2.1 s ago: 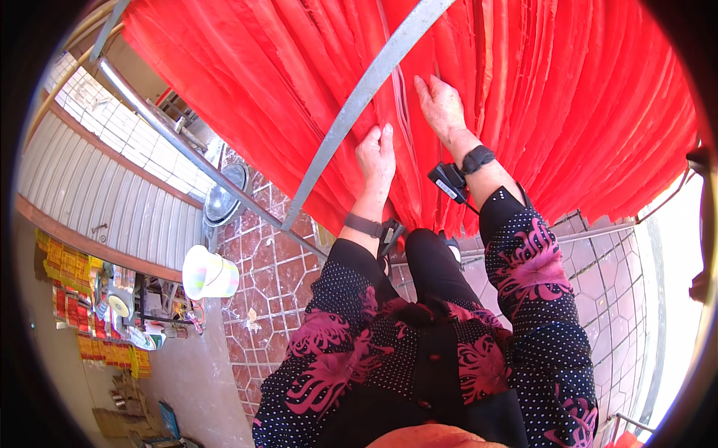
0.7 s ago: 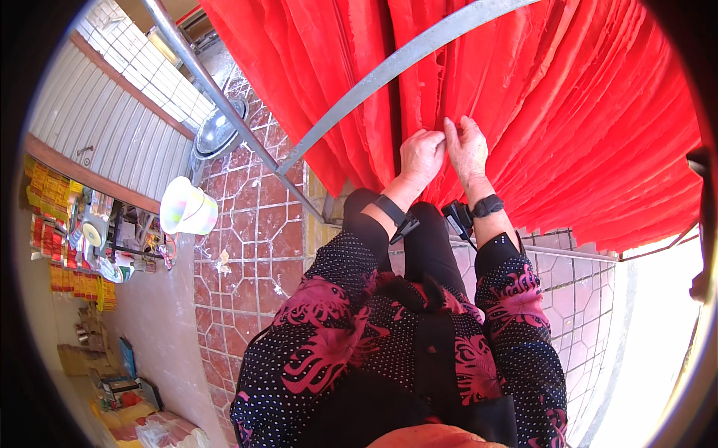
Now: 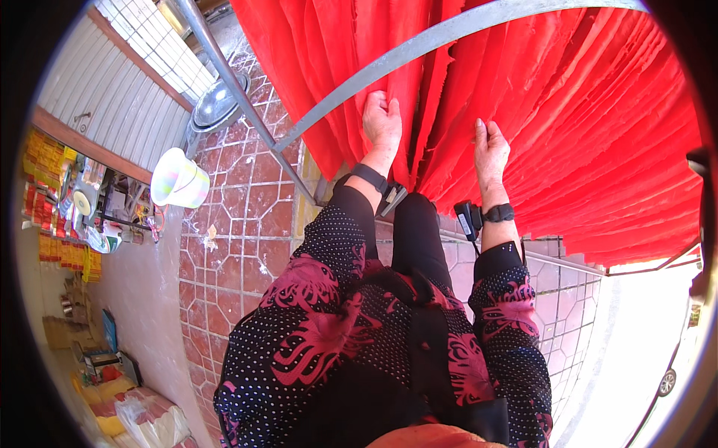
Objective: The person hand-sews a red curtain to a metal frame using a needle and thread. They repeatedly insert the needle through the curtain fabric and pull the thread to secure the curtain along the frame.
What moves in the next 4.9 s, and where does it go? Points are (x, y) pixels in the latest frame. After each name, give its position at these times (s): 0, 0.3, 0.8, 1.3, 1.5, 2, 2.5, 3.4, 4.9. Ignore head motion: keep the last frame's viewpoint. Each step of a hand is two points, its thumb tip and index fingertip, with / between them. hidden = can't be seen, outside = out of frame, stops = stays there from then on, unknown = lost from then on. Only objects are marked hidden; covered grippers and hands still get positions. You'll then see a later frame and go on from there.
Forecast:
red curtain fabric: (454, 95) (462, 93) (468, 106) (461, 110) (461, 110) (457, 111) (436, 116) (430, 125) (435, 129)
left hand: (400, 100)/(387, 97) (457, 121)/(436, 107) (418, 100)/(413, 101) (407, 113)/(399, 115) (405, 117)/(388, 118) (387, 125)/(383, 128) (397, 149)/(394, 146) (410, 163)/(391, 153) (402, 163)/(399, 160)
right hand: (477, 122)/(478, 130) (472, 121)/(474, 132) (481, 123)/(481, 132) (481, 123)/(479, 132) (480, 123)/(478, 132) (469, 137)/(467, 146) (407, 170)/(416, 156) (416, 157)/(416, 166) (396, 159)/(403, 146)

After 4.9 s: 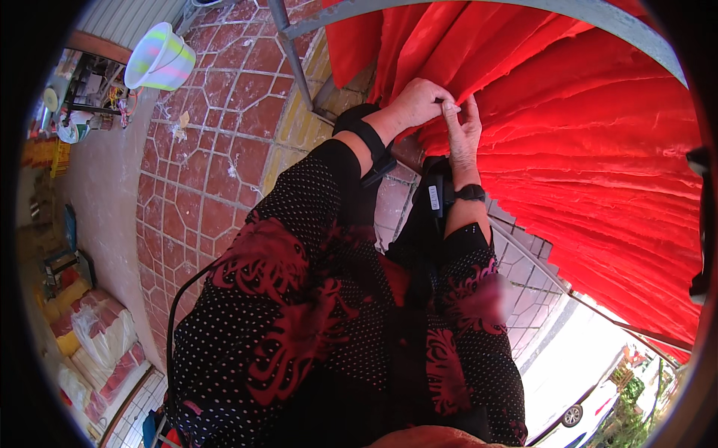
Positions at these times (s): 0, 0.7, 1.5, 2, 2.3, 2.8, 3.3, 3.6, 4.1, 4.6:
red curtain fabric: (510, 90) (512, 95) (509, 97) (515, 94) (513, 78) (524, 66) (635, 53) hidden hidden (618, 3)
left hand: (452, 108)/(449, 102) (456, 102)/(455, 91) (418, 62)/(411, 67) (417, 56)/(405, 62) (446, 91)/(434, 84) (450, 98)/(447, 96) unknown
right hand: (449, 100)/(460, 87) (463, 104)/(458, 102) (484, 107)/(479, 108) (483, 110)/(480, 112) (454, 107)/(462, 99) (458, 117)/(458, 110) unknown

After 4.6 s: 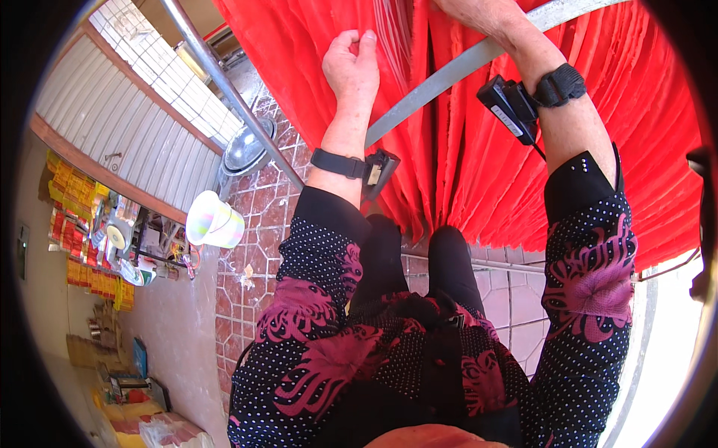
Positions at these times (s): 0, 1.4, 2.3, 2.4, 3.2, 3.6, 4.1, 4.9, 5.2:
red curtain fabric: (421, 73) (470, 101) (473, 120) (474, 121) (479, 154) (476, 162) stops
left hand: (374, 35)/(365, 41) (393, 68)/(385, 72) (382, 75)/(374, 77) (380, 84)/(370, 83) (429, 182)/(426, 169) (427, 179)/(413, 170) (418, 173)/(416, 173) stops
right hand: outside (415, 115)/(434, 98) (445, 155)/(448, 152) (443, 159)/(445, 157) (455, 178)/(451, 176) (453, 177)/(450, 172) (455, 181)/(452, 176) (450, 175)/(448, 170) (437, 184)/(440, 178)

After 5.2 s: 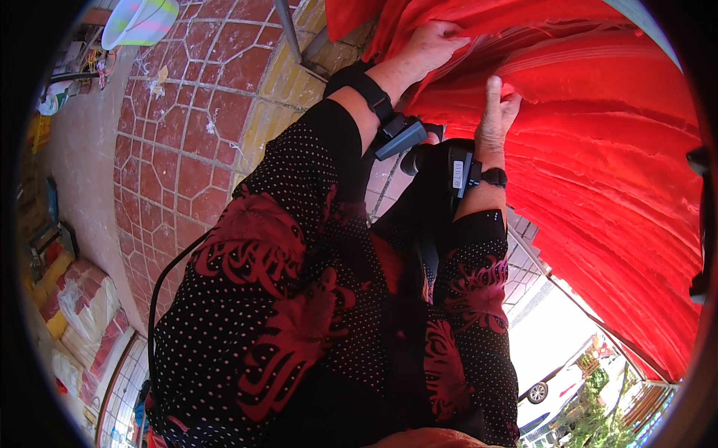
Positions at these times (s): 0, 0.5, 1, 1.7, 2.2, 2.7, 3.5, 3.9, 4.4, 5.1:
red curtain fabric: (544, 95) (549, 93) (542, 86) (532, 86) (529, 87) (527, 89) (530, 86) (532, 67) (553, 39) (544, 17)
thin pale thread: (527, 40) (527, 40) (527, 40) (517, 59) (527, 44) (520, 59) (506, 55) (533, 60) (595, 64) (570, 48)
left hand: (471, 38)/(463, 32) (477, 45)/(476, 40) (475, 36)/(469, 28) (472, 41)/(475, 38) (466, 35)/(468, 34) (475, 50)/(476, 50) (479, 47)/(478, 40) (472, 53)/(471, 49) (485, 45)/(491, 34) (502, 12)/(502, 10)
right hand: (493, 78)/(497, 71) (498, 77)/(495, 75) (451, 77)/(449, 100) (461, 75)/(477, 62) (482, 66)/(493, 60) (483, 63)/(488, 62) (476, 65)/(482, 61) (462, 67)/(473, 62) (491, 50)/(493, 49) (476, 41)/(470, 38)

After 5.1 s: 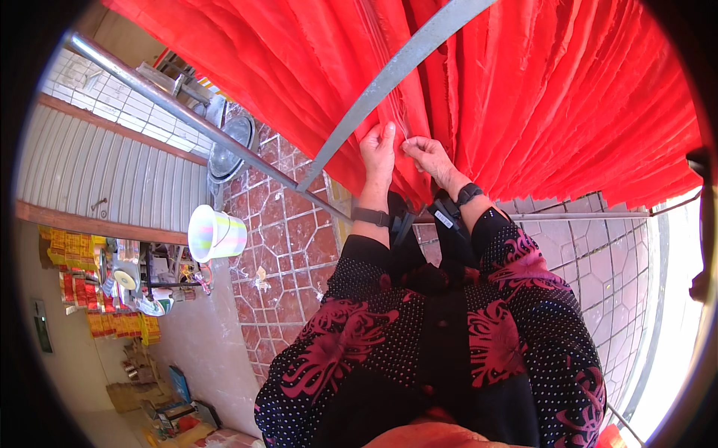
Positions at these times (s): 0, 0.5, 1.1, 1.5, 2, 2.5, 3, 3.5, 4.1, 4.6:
red curtain fabric: (409, 95) (418, 93) (417, 86) (419, 86) (421, 85) (410, 44) (406, 30) (405, 19) (387, 30) (386, 30)
thin pale thread: (401, 123) (407, 119) (403, 127) (402, 116) (402, 103) (406, 102) (393, 71) (389, 48) (372, 47) (372, 46)
left hand: (391, 124)/(393, 120) (399, 124)/(399, 117) (403, 106)/(401, 99) (398, 104)/(394, 96) (393, 96)/(391, 90) (400, 112)/(403, 98) (374, 58)/(371, 56) (365, 45)/(373, 55) (348, 50)/(358, 52) (345, 52)/(354, 56)
right hand: (403, 146)/(402, 147) (407, 142)/(404, 139) (407, 134)/(403, 128) (405, 129)/(400, 120) (406, 123)/(402, 114) (405, 115)/(399, 105) (403, 107)/(396, 96) (399, 96)/(393, 92) (391, 76)/(380, 69) (388, 72)/(378, 70)

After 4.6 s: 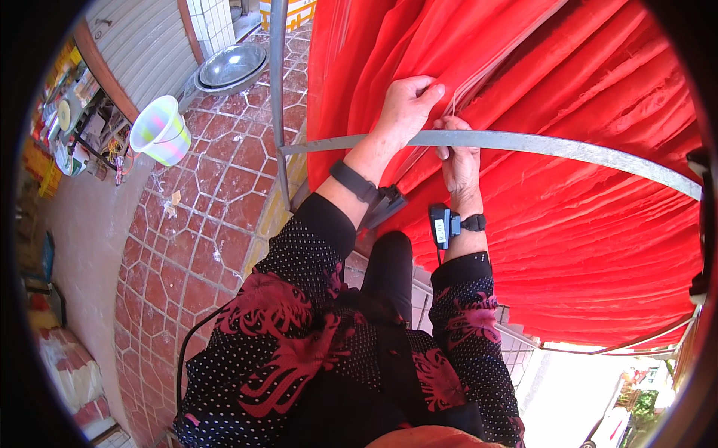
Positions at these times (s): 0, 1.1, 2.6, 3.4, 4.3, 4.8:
red curtain fabric: (482, 101) (461, 91) (495, 57) (492, 66) (512, 83) (480, 105)
thin pale thread: (458, 99) (506, 80) (501, 44) (502, 49) (503, 59) (514, 38)
left hand: (443, 87)/(443, 94) (434, 85)/(437, 87) (434, 88)/(438, 90) (457, 68)/(455, 71) (496, 41)/(495, 36) (495, 39)/(497, 32)
right hand: (452, 125)/(444, 117) (511, 117)/(511, 107) (463, 92)/(466, 88) (472, 102)/(472, 101) (474, 109)/(472, 108) (492, 67)/(499, 66)

